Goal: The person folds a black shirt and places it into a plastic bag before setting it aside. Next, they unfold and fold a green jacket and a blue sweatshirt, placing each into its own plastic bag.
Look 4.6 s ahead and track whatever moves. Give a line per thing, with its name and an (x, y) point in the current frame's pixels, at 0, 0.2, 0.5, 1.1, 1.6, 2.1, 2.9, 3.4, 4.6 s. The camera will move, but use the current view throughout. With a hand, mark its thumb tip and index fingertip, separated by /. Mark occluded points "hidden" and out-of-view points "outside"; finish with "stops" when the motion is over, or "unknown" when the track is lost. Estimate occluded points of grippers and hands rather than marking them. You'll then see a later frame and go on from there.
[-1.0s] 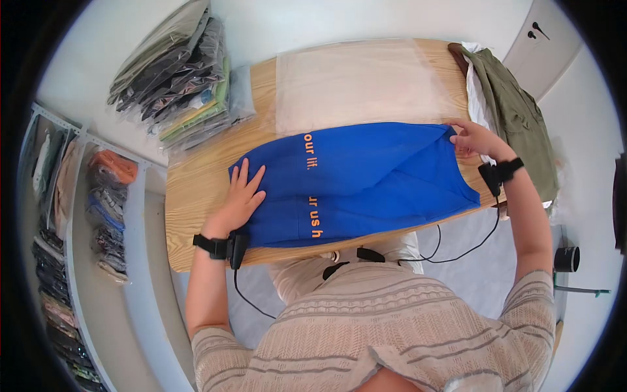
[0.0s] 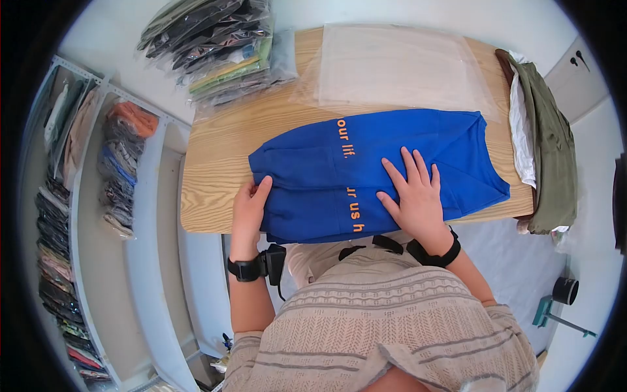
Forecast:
blue sweatshirt with orange lettering: (372, 174) (373, 173) (376, 172) (378, 171) (387, 174) (465, 163) (460, 167) (460, 167) (476, 164)
left hand: (268, 179)/(267, 177) (272, 169)/(273, 170) (268, 166)/(275, 165) (288, 168)/(286, 159) (280, 160)/(277, 146) (480, 97)/(472, 101) (430, 192)/(442, 160) (464, 124)/(460, 104) (477, 115)/(477, 96)
right hand: (382, 194)/(388, 161) (383, 194)/(389, 161) (383, 194)/(390, 162) (385, 194)/(391, 162) (390, 192)/(397, 162) (448, 170)/(426, 159) (487, 176)/(470, 168) (500, 179)/(506, 179) (511, 195)/(519, 183)

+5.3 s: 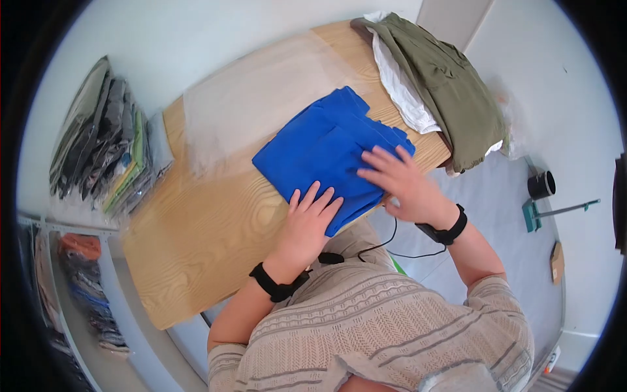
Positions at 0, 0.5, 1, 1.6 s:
blue sweatshirt with orange lettering: (331, 157) (310, 167) (309, 164) (316, 163)
left hand: (327, 231)/(338, 201) (293, 204)/(294, 198) (275, 171)/(284, 171) (230, 186)/(234, 172)
right hand: (391, 199)/(369, 167) (365, 190)/(342, 174) (328, 156)/(312, 151) (344, 164)/(332, 147)

